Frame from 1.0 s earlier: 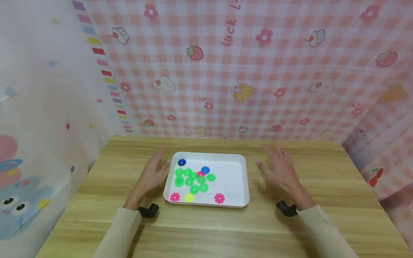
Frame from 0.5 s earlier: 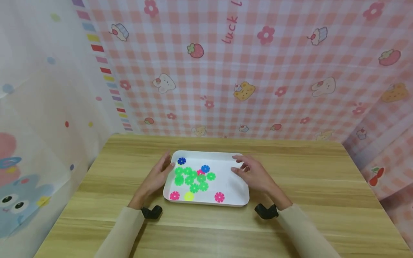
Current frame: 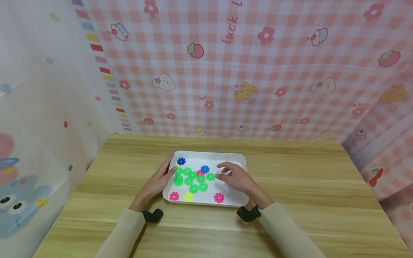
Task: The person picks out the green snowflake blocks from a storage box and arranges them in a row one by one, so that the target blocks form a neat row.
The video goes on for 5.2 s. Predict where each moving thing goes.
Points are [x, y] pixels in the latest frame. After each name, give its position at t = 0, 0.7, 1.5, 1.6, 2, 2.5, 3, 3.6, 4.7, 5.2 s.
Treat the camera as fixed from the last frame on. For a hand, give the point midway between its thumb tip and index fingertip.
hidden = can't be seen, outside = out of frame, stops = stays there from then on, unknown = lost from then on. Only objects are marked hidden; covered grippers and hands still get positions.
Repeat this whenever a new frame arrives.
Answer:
green snowflake block: [210, 177] [210, 176] [211, 176] [210, 176] [211, 177] [212, 175] [217, 173] [243, 163] [254, 172] [253, 173]
right hand: [215, 170] [210, 171] [210, 173] [209, 175] [210, 175] [211, 173] [217, 170] [243, 159] [254, 169] [254, 168]

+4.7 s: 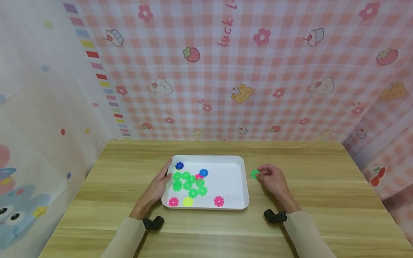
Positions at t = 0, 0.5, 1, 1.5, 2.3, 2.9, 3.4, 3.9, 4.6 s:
green snowflake block: [203, 191] [203, 191] [203, 191] [203, 191] [203, 191] [203, 191] [202, 190] [203, 189] [225, 171]
right hand: [254, 171] [254, 171] [254, 171] [254, 169] [210, 179] [201, 188] [202, 189] [203, 186] [225, 168]

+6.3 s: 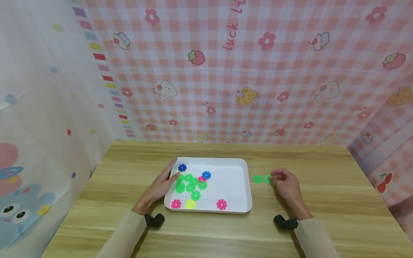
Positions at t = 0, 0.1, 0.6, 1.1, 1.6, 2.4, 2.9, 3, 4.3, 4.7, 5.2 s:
green snowflake block: [203, 186] [203, 186] [203, 186] [203, 186] [203, 186] [202, 185] [202, 185] [202, 185] [229, 176] [256, 174] [275, 176]
right hand: [267, 173] [267, 174] [267, 173] [249, 165] [214, 177] [203, 182] [203, 184] [203, 184] [230, 172] [256, 169] [274, 171]

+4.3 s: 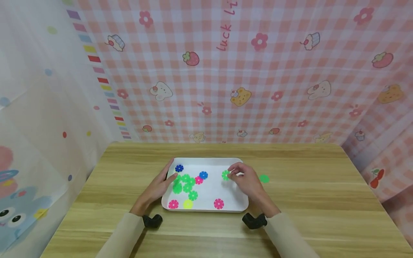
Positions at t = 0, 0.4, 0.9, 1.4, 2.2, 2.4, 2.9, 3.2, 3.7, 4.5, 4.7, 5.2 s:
green snowflake block: [226, 175] [252, 172] [271, 174] [276, 178] stops
right hand: [226, 171] [252, 168] [270, 169] [274, 173] [274, 173] [274, 173] [274, 170] [264, 164] [225, 167] [193, 189] [193, 191] [193, 193]

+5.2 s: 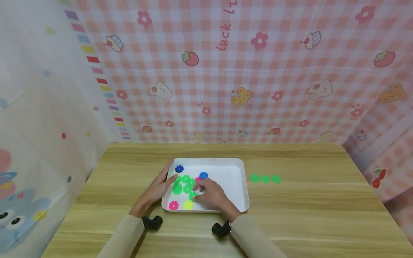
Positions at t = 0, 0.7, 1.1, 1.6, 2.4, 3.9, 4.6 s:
green snowflake block: [192, 196] [195, 195] [197, 194] [214, 179] [271, 170] [285, 179] [285, 179]
right hand: [193, 194] [195, 193] [199, 187] [214, 175] [269, 165] [283, 172] [252, 158]

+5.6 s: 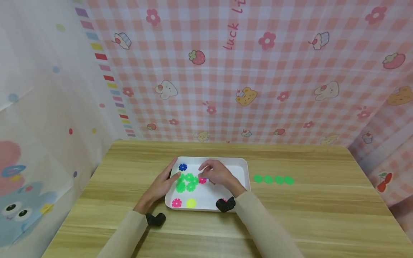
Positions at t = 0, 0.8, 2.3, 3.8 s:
green snowflake block: [195, 181] [195, 180] [208, 169] [292, 170]
right hand: [199, 171] [195, 177] [208, 165] [290, 165]

